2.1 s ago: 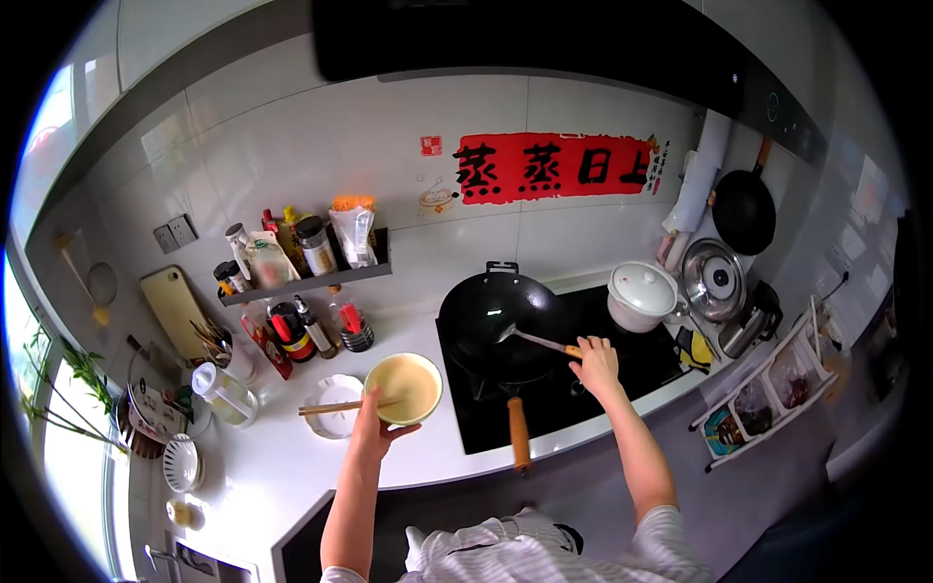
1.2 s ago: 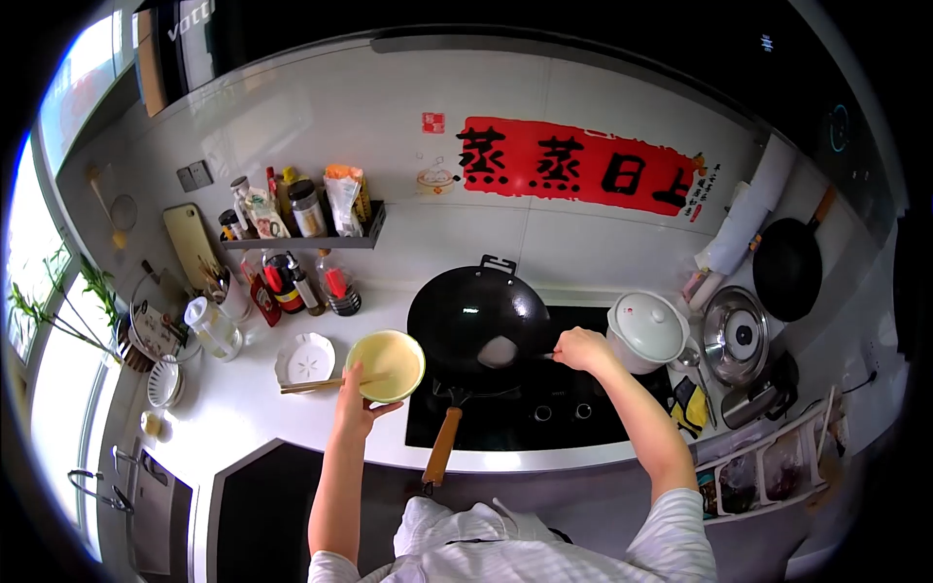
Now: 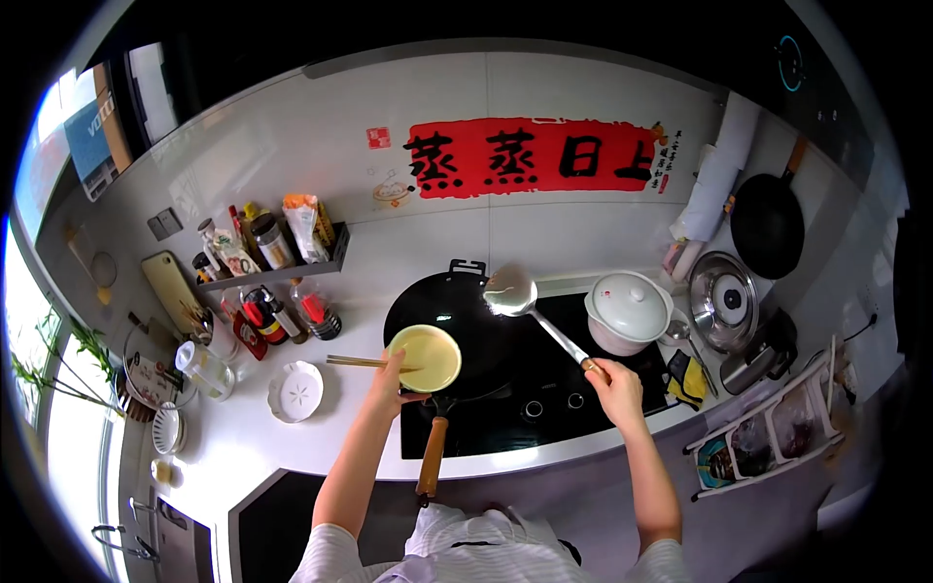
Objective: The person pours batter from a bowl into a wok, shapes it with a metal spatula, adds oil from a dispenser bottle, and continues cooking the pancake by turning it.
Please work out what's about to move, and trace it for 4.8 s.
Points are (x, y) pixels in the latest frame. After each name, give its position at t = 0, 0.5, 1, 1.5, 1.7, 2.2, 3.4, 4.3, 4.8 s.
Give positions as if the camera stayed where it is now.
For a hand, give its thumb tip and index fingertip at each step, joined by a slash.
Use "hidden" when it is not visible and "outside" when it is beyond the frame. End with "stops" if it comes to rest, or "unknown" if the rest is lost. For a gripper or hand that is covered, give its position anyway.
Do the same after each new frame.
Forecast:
bowl of batter: (423, 359) (452, 329) (417, 307) (425, 329) (435, 321) (441, 317) (440, 323) stops
pair of wooden chopsticks: (367, 363) (411, 322) (382, 303) (380, 324) (393, 315) (393, 319) (387, 320) stops
metal spatula with wooden grip: (547, 325) (559, 349) (546, 359) (536, 349) (542, 362) (528, 376) (539, 368) (532, 376) (517, 379)
left hand: (402, 351)/(404, 344) (438, 318)/(434, 311) (403, 296)/(392, 289) (409, 319)/(405, 311) (420, 309)/(416, 305) (418, 305)/(421, 308) (415, 306)/(430, 318) stops
right hand: (590, 373)/(596, 361) (594, 400)/(602, 389) (580, 411)/(590, 397) (576, 409)/(584, 402) (581, 422)/(588, 409) (558, 441)/(563, 420) (571, 428)/(575, 407) (563, 434)/(571, 413) (554, 434)/(562, 413)

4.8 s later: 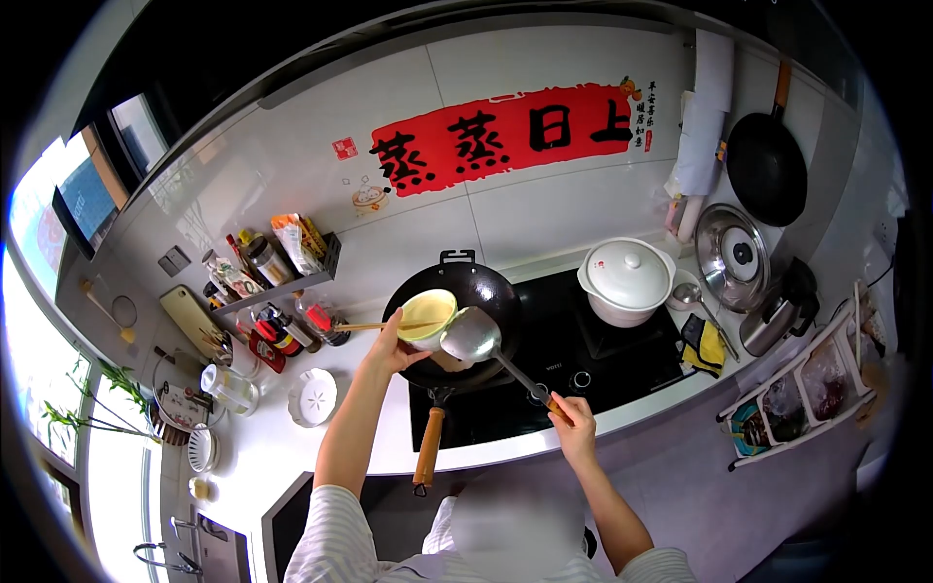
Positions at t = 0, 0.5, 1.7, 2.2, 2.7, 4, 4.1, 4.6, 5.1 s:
bowl of batter: (427, 318) (421, 319) (411, 321) (346, 395) (355, 414) (345, 409) stops
pair of wooden chopsticks: (375, 326) (370, 326) (363, 335) (309, 412) (323, 425) (316, 416) stops
metal spatula with wooden grip: (506, 363) (513, 356) (514, 350) (520, 326) (473, 322) (492, 302) (497, 300) (477, 289) (467, 317)
left hand: (400, 306)/(416, 314) (390, 306)/(410, 315) (377, 312)/(399, 318) (323, 392)/(336, 394) (339, 410)/(351, 414) (427, 417)/(417, 417) stops
right hand: (551, 417)/(556, 394) (547, 416)/(550, 394) (538, 410)/(545, 387) (549, 379)/(545, 375) (504, 371)/(509, 359) (532, 346)/(534, 330) (535, 345)/(537, 329) (528, 317)/(525, 301) (511, 312)/(501, 306)

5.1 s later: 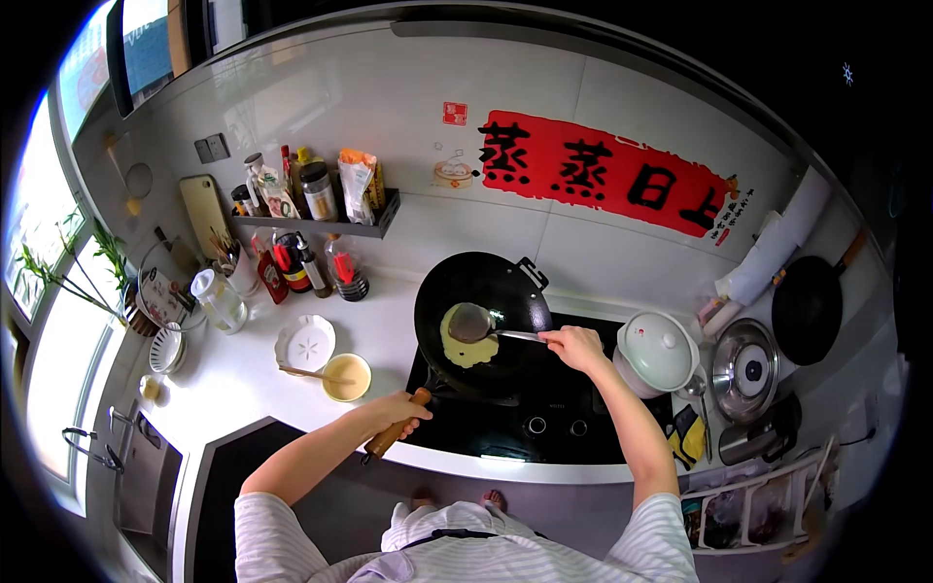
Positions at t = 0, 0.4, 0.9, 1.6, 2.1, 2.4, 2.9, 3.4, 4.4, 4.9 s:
metal spatula with wooden grip: (507, 334) (513, 339) (524, 326) (540, 322) (528, 325) (550, 320) (524, 325) (527, 320) (503, 332) (538, 350)
left hand: (431, 416)/(421, 413) (432, 418)/(421, 417) (433, 420)/(423, 417) (433, 420)/(424, 418) (439, 423)/(428, 421) (442, 423)/(434, 421) (443, 421)/(435, 418) (450, 427)/(442, 426) (465, 428)/(458, 429) (466, 429)/(459, 426)
right hand: (551, 346)/(544, 337) (558, 348)/(549, 340) (571, 330)/(563, 326) (581, 324)/(572, 321) (570, 329)/(561, 324) (588, 321)/(582, 318) (564, 328)/(556, 324) (569, 328)/(563, 324) (544, 345)/(535, 337) (570, 360)/(568, 355)

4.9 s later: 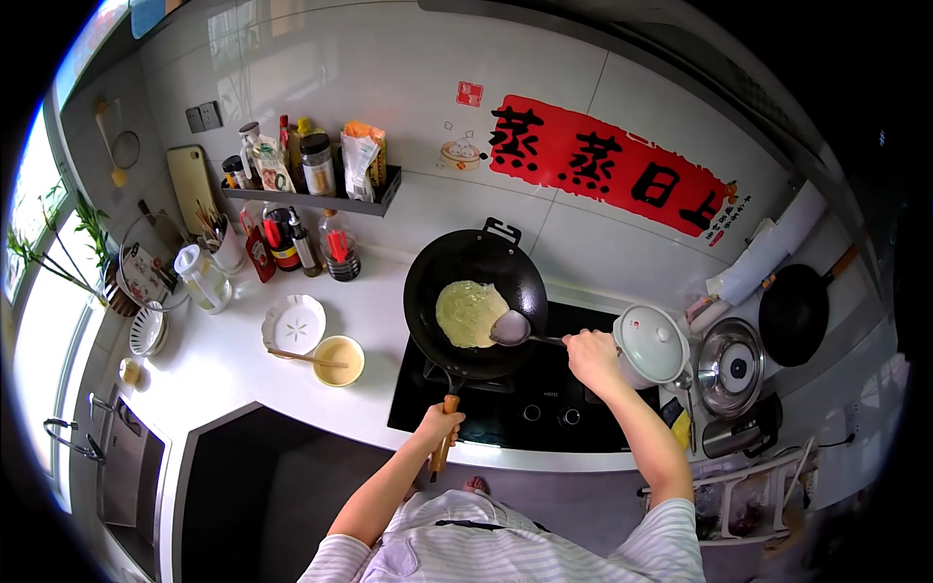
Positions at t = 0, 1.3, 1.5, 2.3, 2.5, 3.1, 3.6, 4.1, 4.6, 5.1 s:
metal spatula with wooden grip: (541, 338) (512, 305) (517, 325) (526, 317) (526, 337) (500, 307) (486, 303) (482, 324) (477, 333) (488, 317)
right hand: (573, 349)/(571, 344) (542, 317)/(546, 311) (542, 337)/(548, 331) (548, 328)/(556, 327) (551, 347)/(559, 344) (524, 307)/(525, 296) (512, 301)/(518, 293) (509, 318)/(515, 312) (502, 330)/(507, 323) (508, 308)/(513, 301)

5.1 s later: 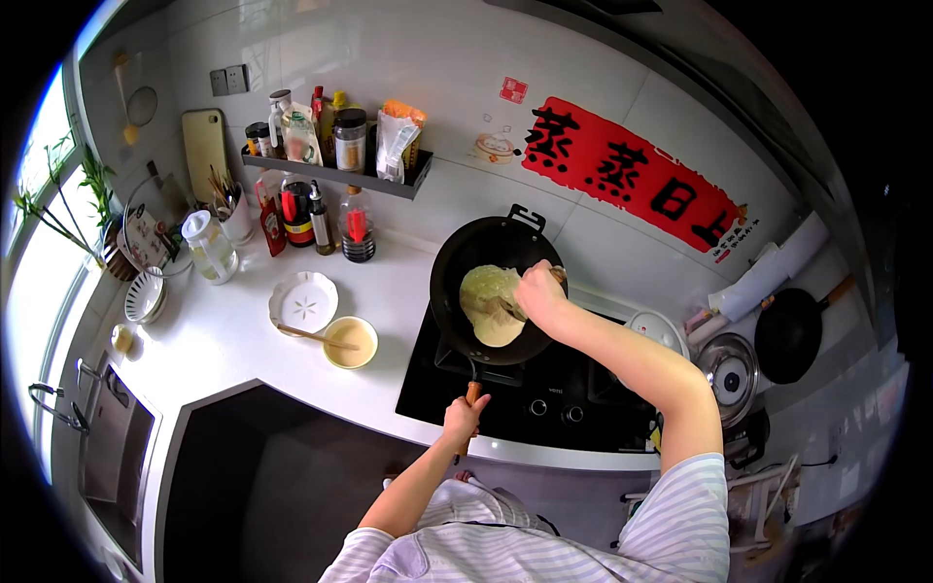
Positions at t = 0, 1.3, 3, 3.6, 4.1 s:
metal spatula with wooden grip: (515, 308) (491, 320) (523, 308) (492, 318) (474, 287)
black wok with wooden handle: (499, 289) (498, 289) (510, 304) stops
left hand: (490, 395)/(474, 411) (490, 395)/(475, 412) (466, 411)/(455, 413) stops
right hand: (536, 301)/(540, 295) (510, 303)/(511, 299) (520, 270)/(520, 267) (492, 286)/(494, 284) (475, 260)/(480, 260)

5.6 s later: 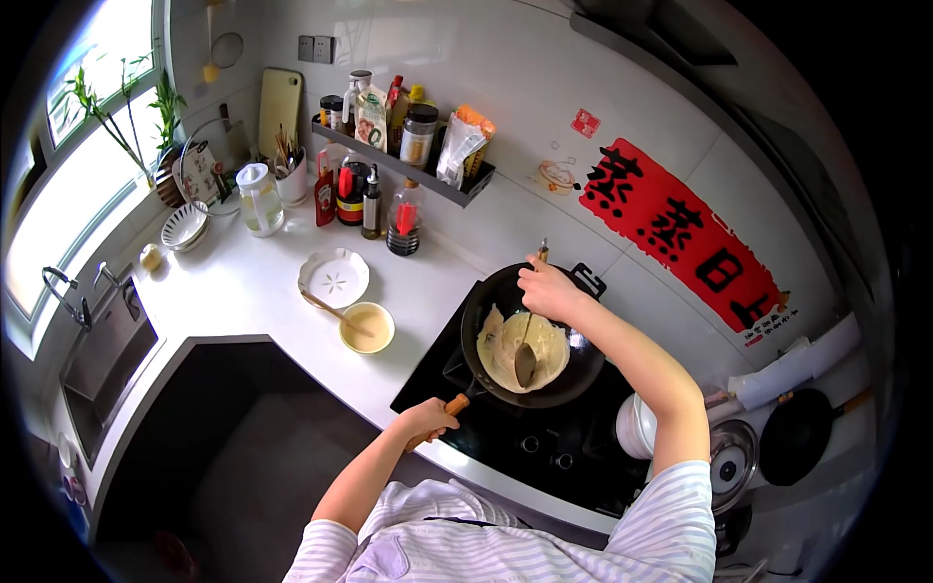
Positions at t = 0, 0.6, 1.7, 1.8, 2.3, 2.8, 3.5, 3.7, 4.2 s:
metal spatula with wooden grip: (528, 328) (501, 310) (545, 281) (552, 280) (552, 293) (537, 305) (570, 305) (590, 300) (563, 338)
right hand: (533, 299)/(538, 301) (508, 279)/(511, 276) (569, 260)/(572, 252) (578, 257)/(579, 252) (582, 279)/(590, 272) (567, 294)/(574, 287) (598, 299)/(608, 290) (614, 294)/(624, 286) (589, 332)/(603, 326)

